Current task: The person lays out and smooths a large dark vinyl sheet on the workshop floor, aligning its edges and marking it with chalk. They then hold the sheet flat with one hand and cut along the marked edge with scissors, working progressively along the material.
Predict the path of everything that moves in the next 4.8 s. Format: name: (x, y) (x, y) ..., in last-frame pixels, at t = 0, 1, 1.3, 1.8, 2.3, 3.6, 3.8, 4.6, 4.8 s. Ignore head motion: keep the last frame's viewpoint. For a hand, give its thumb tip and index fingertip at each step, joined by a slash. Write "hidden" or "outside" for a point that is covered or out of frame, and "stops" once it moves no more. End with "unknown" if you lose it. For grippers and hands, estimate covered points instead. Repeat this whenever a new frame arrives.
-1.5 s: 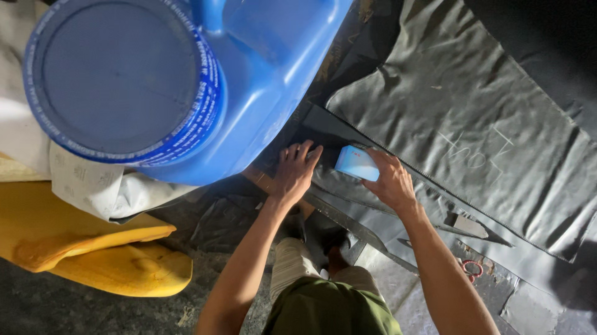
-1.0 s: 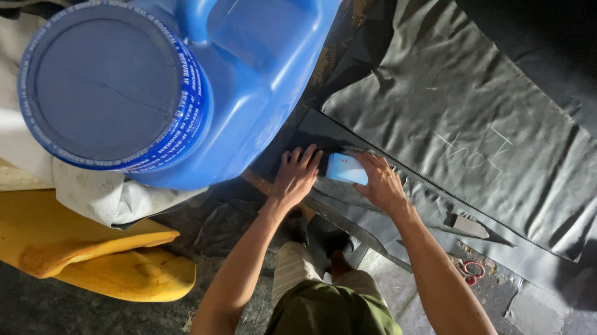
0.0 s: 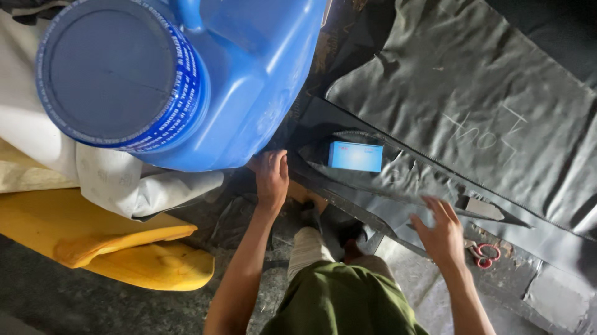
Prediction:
red-handled scissors: (479, 252) (501, 258) (494, 267) (504, 309) (533, 319) (503, 301) (505, 303) (514, 284) (514, 283)
left hand: (286, 157)/(285, 151) (501, 235)/(515, 230) (494, 225)/(511, 219) (504, 224)/(510, 218) (500, 232)/(520, 223) (504, 246)/(514, 235) (501, 246)/(509, 239) (493, 248)/(507, 242) (492, 250)/(506, 243)
right hand: (410, 217)/(424, 195) (480, 264)/(478, 250) (478, 280)/(476, 272) (508, 327)/(501, 321) outside (485, 326)/(476, 316) (487, 328)/(478, 317) (496, 306)/(488, 297) (497, 306)/(490, 297)

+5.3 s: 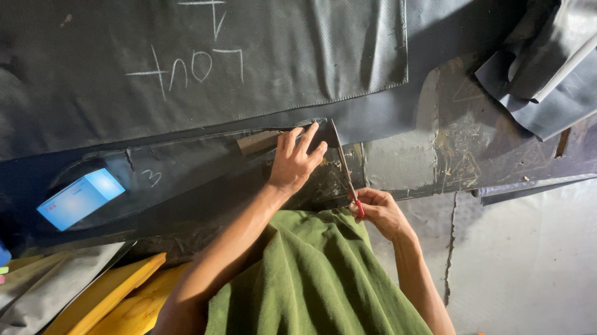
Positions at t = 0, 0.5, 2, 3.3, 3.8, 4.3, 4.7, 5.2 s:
red-handled scissors: (350, 180) (350, 175) (360, 173) (402, 84) (405, 78) (398, 79) stops
large smooth dark vinyl sheet: (203, 197) (203, 197) (203, 197) (360, 129) (367, 120) (367, 121) (362, 123) (360, 120)
left hand: (321, 155)/(323, 143) (322, 155)/(324, 143) (324, 156)/(326, 143) (341, 126)/(349, 128) (341, 124)/(351, 128) (342, 125)/(347, 123) (342, 125)/(347, 122) (342, 126)/(350, 128)
right hand: (353, 204)/(350, 197) (355, 198)/(351, 191) (370, 199)/(365, 193) (439, 70)/(432, 72) (437, 67)/(432, 68) (431, 69)/(422, 69) stops

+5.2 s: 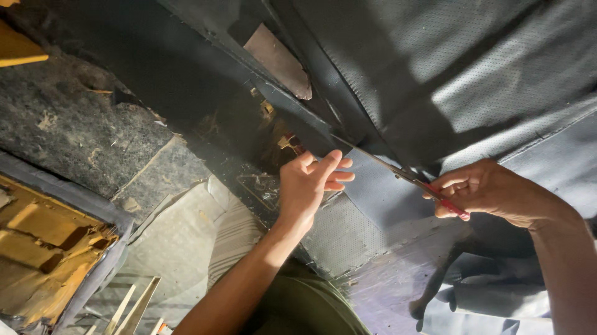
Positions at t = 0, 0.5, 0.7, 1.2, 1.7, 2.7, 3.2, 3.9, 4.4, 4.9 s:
red-handled scissors: (409, 177) (409, 179) (408, 178) (411, 178) (409, 178) (407, 180) (407, 180) (395, 173) (384, 163) (371, 154)
left hand: (336, 152)/(337, 160) (337, 153)/(339, 160) (338, 153)/(341, 157) (337, 153)/(338, 160) (339, 153)/(342, 155) (339, 153)/(344, 154) (340, 154)/(343, 154) (342, 154)/(341, 153) (343, 156)/(345, 164) (344, 156)/(340, 174)
right hand: (435, 209)/(429, 197) (435, 208)/(431, 198) (434, 208)/(430, 198) (438, 209)/(432, 198) (438, 209)/(431, 197) (436, 211)/(429, 199) (436, 209)/(429, 202) (425, 204)/(417, 195) (413, 194)/(407, 188) (403, 188)/(396, 181)

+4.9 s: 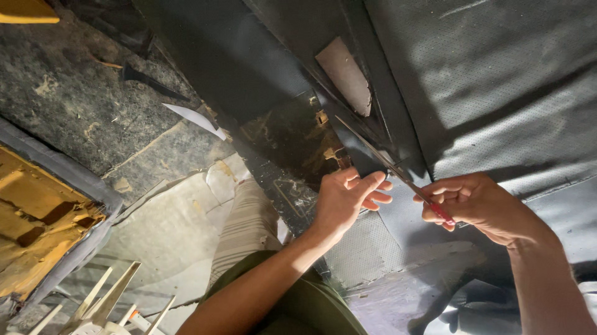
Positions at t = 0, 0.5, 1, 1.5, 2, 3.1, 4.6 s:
red-handled scissors: (400, 174) (391, 166) (384, 160) (381, 155) (378, 154) (377, 146) (343, 119)
large smooth dark vinyl sheet: (396, 197) (379, 176) (371, 171) (367, 168) (255, 73) (247, 68) (229, 56)
left hand: (378, 174)/(371, 190) (375, 180)/(380, 180) (376, 181)/(381, 182) (376, 182)/(380, 184) (351, 218)/(338, 217) (301, 111)/(296, 93) (302, 108)/(294, 93)
right hand: (429, 213)/(420, 204) (420, 204)/(410, 195) (409, 193)/(399, 184) (406, 186)/(394, 180) (403, 183)/(393, 181) (402, 180)/(391, 178) (363, 150)/(357, 146)

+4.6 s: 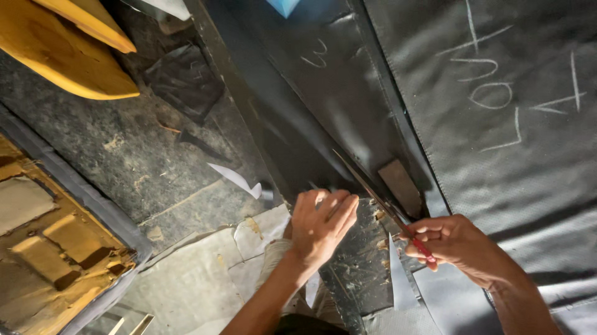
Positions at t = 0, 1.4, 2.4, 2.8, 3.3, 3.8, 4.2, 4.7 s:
red-handled scissors: (391, 213) (387, 204) (372, 190) (362, 181) (354, 170) (354, 169) (351, 169) (350, 172)
large smooth dark vinyl sheet: (298, 158) (325, 181) (318, 167) (316, 161) (307, 148) (307, 156) (296, 150) (294, 154)
left hand: (359, 206)/(355, 196) (330, 169)/(312, 126) (320, 198)/(312, 167) (322, 199)/(313, 168) (322, 199)/(313, 169) (300, 163)/(289, 129) (282, 106)/(277, 62) (283, 112)/(277, 67)
right hand: (411, 245)/(403, 238) (412, 239)/(400, 231) (393, 225)/(384, 219) (385, 215)/(377, 210) (375, 204)/(369, 198) (373, 200)/(368, 194) (372, 201)/(364, 195) (371, 208)/(363, 204)

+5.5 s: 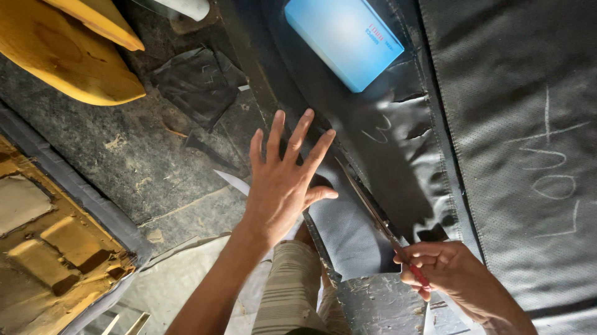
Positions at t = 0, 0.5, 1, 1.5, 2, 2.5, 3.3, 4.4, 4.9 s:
red-handled scissors: (385, 228) (379, 218) (374, 212) (369, 200) (358, 186) (345, 173) (324, 145) (291, 112) (276, 98)
large smooth dark vinyl sheet: (345, 223) (346, 224) (346, 223) (347, 222) (342, 220) (342, 226) (349, 231) (335, 233) (329, 234)
left hand: (336, 202)/(333, 135) (335, 202)/(324, 130) (336, 198)/(307, 140) (336, 201)/(317, 159) (335, 200)/(316, 157) (334, 201)/(315, 159) (334, 201)/(314, 158) (331, 201)/(308, 163) (324, 200)/(306, 169)
right hand: (409, 272)/(398, 261) (401, 262)/(394, 253) (397, 254)/(386, 244) (389, 243)/(381, 235) (374, 227)/(367, 219) (360, 209)/(353, 203) (339, 182)/(332, 177) (296, 150)/(293, 149) (275, 135)/(272, 133)

